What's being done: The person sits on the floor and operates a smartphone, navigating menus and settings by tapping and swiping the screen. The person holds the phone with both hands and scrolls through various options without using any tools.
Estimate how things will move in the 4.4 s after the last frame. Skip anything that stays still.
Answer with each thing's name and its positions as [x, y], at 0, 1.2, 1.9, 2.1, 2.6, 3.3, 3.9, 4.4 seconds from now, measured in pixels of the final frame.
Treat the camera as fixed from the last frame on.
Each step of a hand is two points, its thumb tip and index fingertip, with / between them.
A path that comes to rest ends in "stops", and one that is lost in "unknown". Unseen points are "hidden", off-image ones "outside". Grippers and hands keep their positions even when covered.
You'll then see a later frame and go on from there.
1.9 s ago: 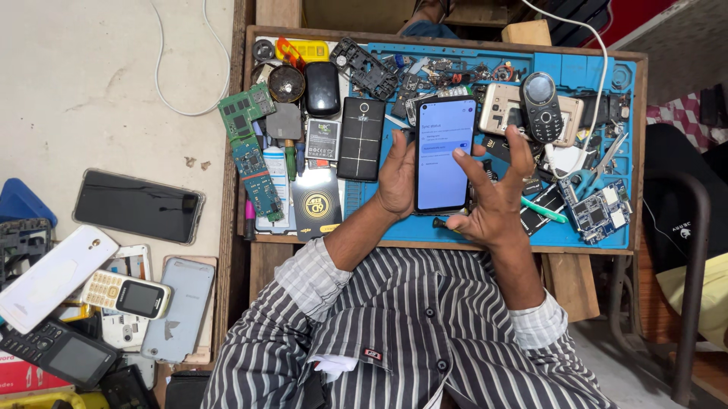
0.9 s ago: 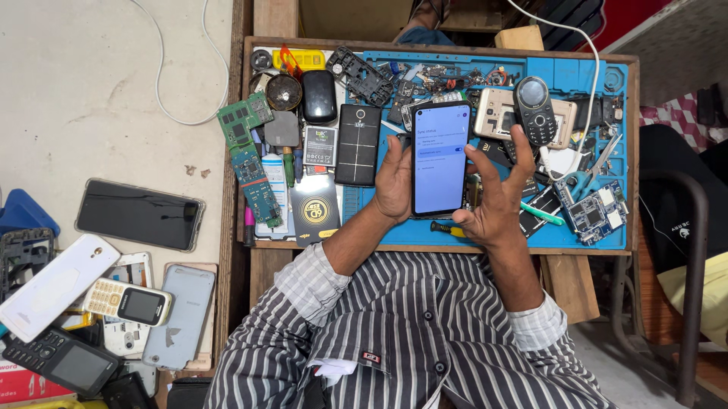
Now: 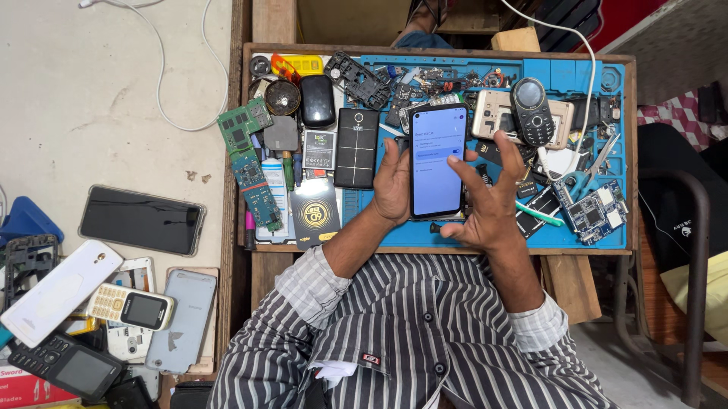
right hand: [439, 232]/[450, 159] [431, 240]/[443, 165] [447, 226]/[462, 157] [446, 223]/[466, 148] [477, 197]/[487, 132] [507, 193]/[491, 148] [477, 161]/[489, 146] [480, 161]/[487, 151]

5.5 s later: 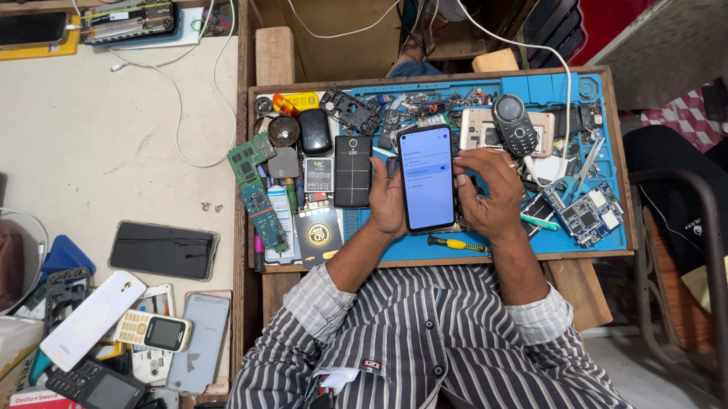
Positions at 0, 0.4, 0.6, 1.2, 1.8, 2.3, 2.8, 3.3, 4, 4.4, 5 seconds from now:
right hand: [460, 173]/[460, 161] [459, 174]/[458, 161] [459, 174]/[457, 161] [459, 175]/[458, 161] [457, 176]/[457, 160] [456, 176]/[456, 161] [456, 176]/[455, 162] [459, 175]/[455, 171] stops

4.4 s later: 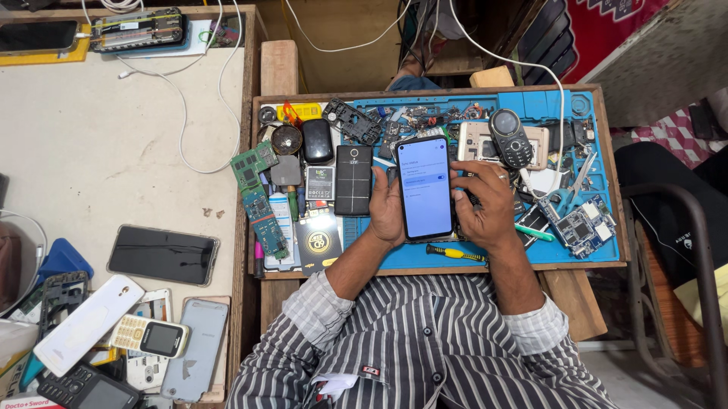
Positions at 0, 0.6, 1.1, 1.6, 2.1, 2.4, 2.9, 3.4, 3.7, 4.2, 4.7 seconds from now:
left hand: [373, 167]/[440, 165] [374, 166]/[441, 164] [380, 167]/[441, 164] [417, 187]/[446, 166] [401, 171]/[443, 164] [398, 171]/[444, 164] [392, 168]/[445, 163] [387, 168]/[443, 164] [386, 166]/[441, 161] [383, 167]/[443, 167] [380, 166]/[442, 162]
right hand: [457, 190]/[452, 185] [459, 192]/[453, 185] [458, 193]/[453, 185] [457, 194]/[454, 185] [454, 198]/[453, 186] [438, 207]/[454, 188] [436, 210]/[452, 186] [452, 201]/[456, 187] [441, 206]/[443, 178] [459, 189]/[454, 173] [464, 184]/[455, 171]

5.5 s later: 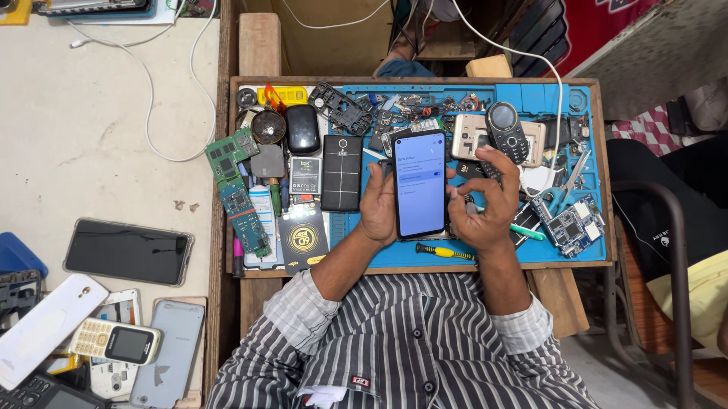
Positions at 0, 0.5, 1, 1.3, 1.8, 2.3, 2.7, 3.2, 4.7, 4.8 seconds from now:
black smartphone with lit screen: [421, 184] [420, 185] [419, 183] [418, 182] [418, 184] [420, 183] [416, 193] [415, 194] [431, 196] [432, 193]
right hand: [460, 189]/[464, 191] [451, 184]/[443, 174] [441, 192]/[446, 164] [448, 221]/[450, 158] [467, 221]/[454, 158] [467, 217]/[454, 158] [466, 217]/[453, 163] [468, 222]/[454, 164] [584, 202]/[610, 180] [583, 202]/[608, 180]

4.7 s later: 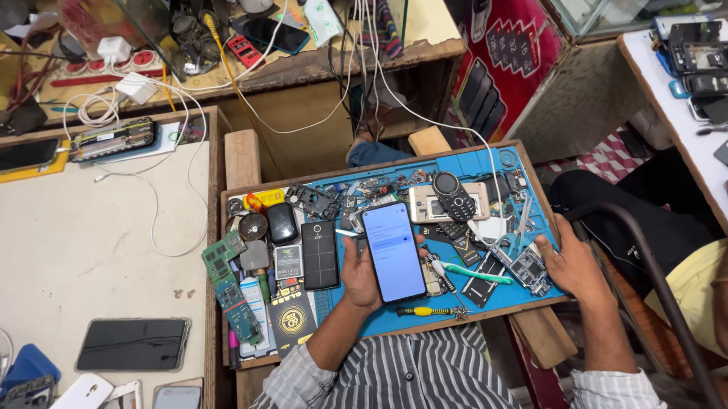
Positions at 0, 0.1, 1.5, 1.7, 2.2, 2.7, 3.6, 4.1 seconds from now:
black smartphone with lit screen: [395, 252] [395, 249] [383, 230] [385, 230] [390, 232] [404, 230] [389, 232] [385, 221]
left hand: [340, 237]/[404, 223] [340, 232]/[406, 220] [332, 216]/[392, 201] [333, 216]/[397, 204] [339, 218]/[403, 208] [352, 212]/[412, 211] [342, 218]/[402, 206] [341, 211]/[395, 198]
right hand: [535, 235]/[556, 213] [535, 235]/[555, 213] [427, 233]/[423, 221] [430, 225]/[424, 218] [424, 227]/[418, 222] [429, 226]/[422, 220] [423, 228]/[418, 223] [414, 240]/[422, 211]

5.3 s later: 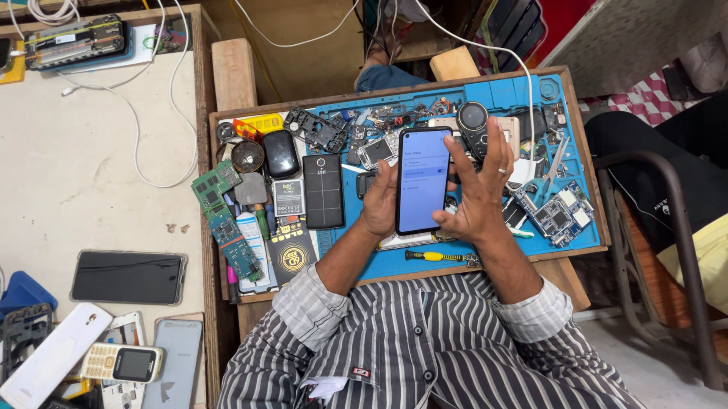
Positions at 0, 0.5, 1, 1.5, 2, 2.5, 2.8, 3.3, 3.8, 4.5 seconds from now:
black smartphone with lit screen: [423, 181] [420, 183] [410, 171] [412, 177] [408, 174] [408, 177] [417, 185] [419, 183] [419, 184] [417, 178]
left hand: [379, 159]/[442, 153] [374, 160]/[441, 156] [366, 152]/[423, 144] [361, 154]/[420, 144] [361, 153]/[421, 147] [357, 157]/[426, 148] [373, 158]/[435, 155] [378, 157]/[436, 158] [379, 163]/[436, 158] [369, 161]/[435, 154]
right hand: [435, 216]/[451, 139] [449, 218]/[454, 140] [439, 235]/[427, 171] [417, 246]/[410, 174] [444, 232]/[433, 162] [436, 213]/[443, 153] [442, 205]/[458, 142] [418, 229]/[424, 162] [425, 243]/[438, 167] [439, 214]/[447, 157]

